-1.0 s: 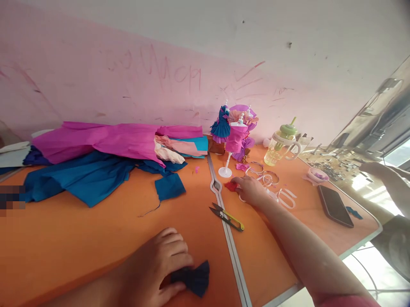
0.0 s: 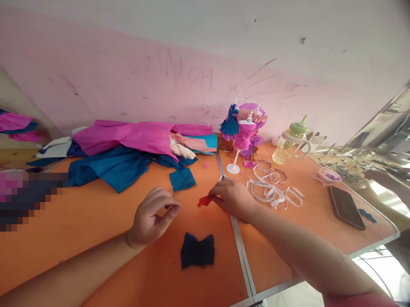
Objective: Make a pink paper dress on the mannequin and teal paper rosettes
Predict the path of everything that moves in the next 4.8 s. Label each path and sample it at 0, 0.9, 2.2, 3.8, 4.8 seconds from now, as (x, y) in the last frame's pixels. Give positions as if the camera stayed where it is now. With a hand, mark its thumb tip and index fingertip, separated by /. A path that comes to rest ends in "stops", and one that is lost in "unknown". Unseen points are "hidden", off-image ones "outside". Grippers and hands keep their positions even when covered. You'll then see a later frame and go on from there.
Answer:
red ribbon: (204, 201) (194, 211) (196, 200) (188, 201) (186, 197)
yellow thread snips: hidden hidden hidden (218, 191) (205, 202)
left hand: (179, 207)/(179, 209) (193, 219)/(194, 219) (192, 205)/(193, 192) (189, 204)/(185, 199) (187, 201)/(188, 198)
right hand: (213, 199)/(211, 198) (203, 215)/(202, 215) (198, 204)/(200, 205) (214, 197)/(215, 190) (204, 201)/(204, 208)

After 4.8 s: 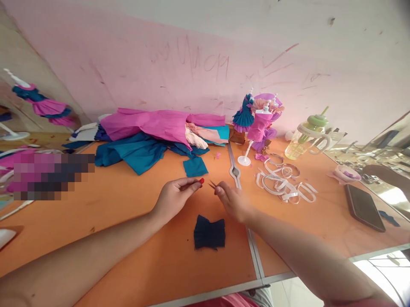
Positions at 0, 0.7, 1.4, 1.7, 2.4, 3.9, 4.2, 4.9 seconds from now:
red ribbon: (201, 181) (207, 187) (208, 189) (209, 189) (217, 186) (210, 190) stops
left hand: (202, 185)/(202, 182) (207, 189)/(208, 189) (208, 191)/(208, 191) (208, 191)/(208, 192) (209, 195)/(209, 199) (208, 192)/(210, 192) stops
right hand: (218, 185)/(217, 193) (209, 192)/(212, 199) (210, 193)/(212, 202) (210, 193)/(213, 203) (209, 197)/(211, 194) unknown

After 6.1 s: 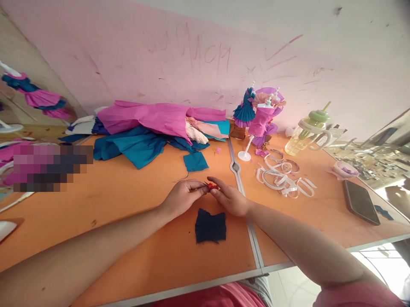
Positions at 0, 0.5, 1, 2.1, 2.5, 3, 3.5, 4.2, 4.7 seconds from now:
red ribbon: (212, 186) (219, 178) (229, 178) (213, 192) (215, 187) (213, 195) (214, 190) (227, 172) (227, 172)
yellow thread snips: hidden (218, 181) (234, 180) hidden hidden (222, 195) hidden hidden (260, 202)
left hand: (209, 188)/(212, 190) (202, 179)/(204, 179) (184, 173)/(192, 165) (211, 191)/(208, 173) (214, 192)/(213, 183) (212, 193)/(209, 193) (212, 191)/(209, 189) (209, 222)/(212, 218) (209, 206)/(209, 209)
right hand: (211, 190)/(208, 178) (217, 186)/(220, 169) (231, 184)/(234, 168) (216, 193)/(213, 185) (219, 194)/(217, 173) (221, 198)/(215, 173) (214, 194)/(211, 182) (248, 184)/(247, 180) (273, 185)/(276, 187)

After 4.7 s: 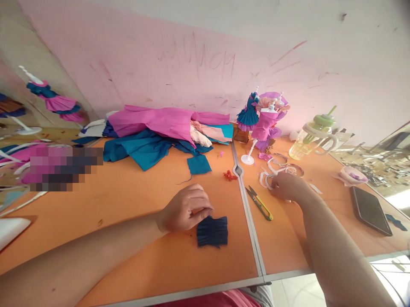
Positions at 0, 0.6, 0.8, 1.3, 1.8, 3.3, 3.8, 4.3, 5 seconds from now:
white tape roll: (272, 182) (263, 171) (232, 191) (206, 183) (212, 182) (211, 187) (220, 195) (206, 178) (202, 172)
white tape backing strip: hidden hidden hidden (265, 195) (265, 195) (270, 198) (271, 200) (252, 202) (242, 198)
left hand: (211, 210)/(212, 212) (210, 202)/(218, 182) (214, 202)/(225, 183) (216, 197)/(218, 193) (216, 198)/(216, 173) (217, 204)/(220, 180) (216, 194)/(220, 199) (201, 181)/(207, 183) (196, 177)/(203, 178)
right hand: (277, 191)/(280, 192) (281, 168)/(268, 160) (248, 191)/(234, 185) (225, 190)/(225, 192) (219, 198)/(222, 195) (224, 195)/(222, 195) (229, 187)/(231, 189) (266, 190)/(276, 198) (261, 185)/(268, 195)

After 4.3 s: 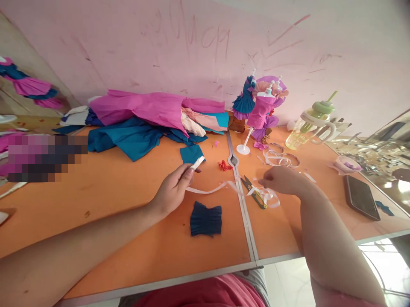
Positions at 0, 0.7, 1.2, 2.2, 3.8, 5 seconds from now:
yellow thread snips: (255, 194) (259, 189) (263, 167) (214, 184) (300, 140) (227, 185)
white tape roll: (196, 165) (191, 159) (191, 160) (204, 170) (264, 174) (272, 164)
white tape backing strip: (247, 191) (236, 187) (246, 199) (260, 199) (252, 178) (252, 178)
left hand: (192, 170)/(199, 172) (186, 165)/(194, 167) (185, 165)/(194, 169) (199, 179)/(207, 175) (255, 172)/(264, 175) (199, 231)/(203, 229)
right hand: (260, 179)/(271, 187) (256, 174)/(263, 183) (262, 167)/(266, 169) (220, 181)/(221, 196) (303, 145)/(280, 150) (224, 189)/(229, 182)

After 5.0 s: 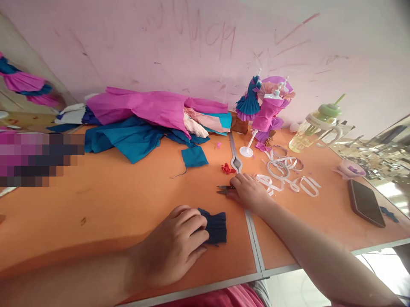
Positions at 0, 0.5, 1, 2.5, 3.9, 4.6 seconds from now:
dark teal pleated paper: (213, 227) (206, 212) (210, 213) (204, 220) (211, 205) (208, 188)
left hand: (204, 242)/(208, 240) (203, 227)/(205, 232) (203, 221)/(209, 222) (203, 220)/(206, 218) (205, 211)/(206, 212) (205, 194)/(209, 193)
right hand: (228, 194)/(233, 187) (215, 233)/(217, 231) (219, 223)/(219, 226) (216, 215)/(218, 217) (234, 169)/(235, 167) (244, 165)/(245, 166)

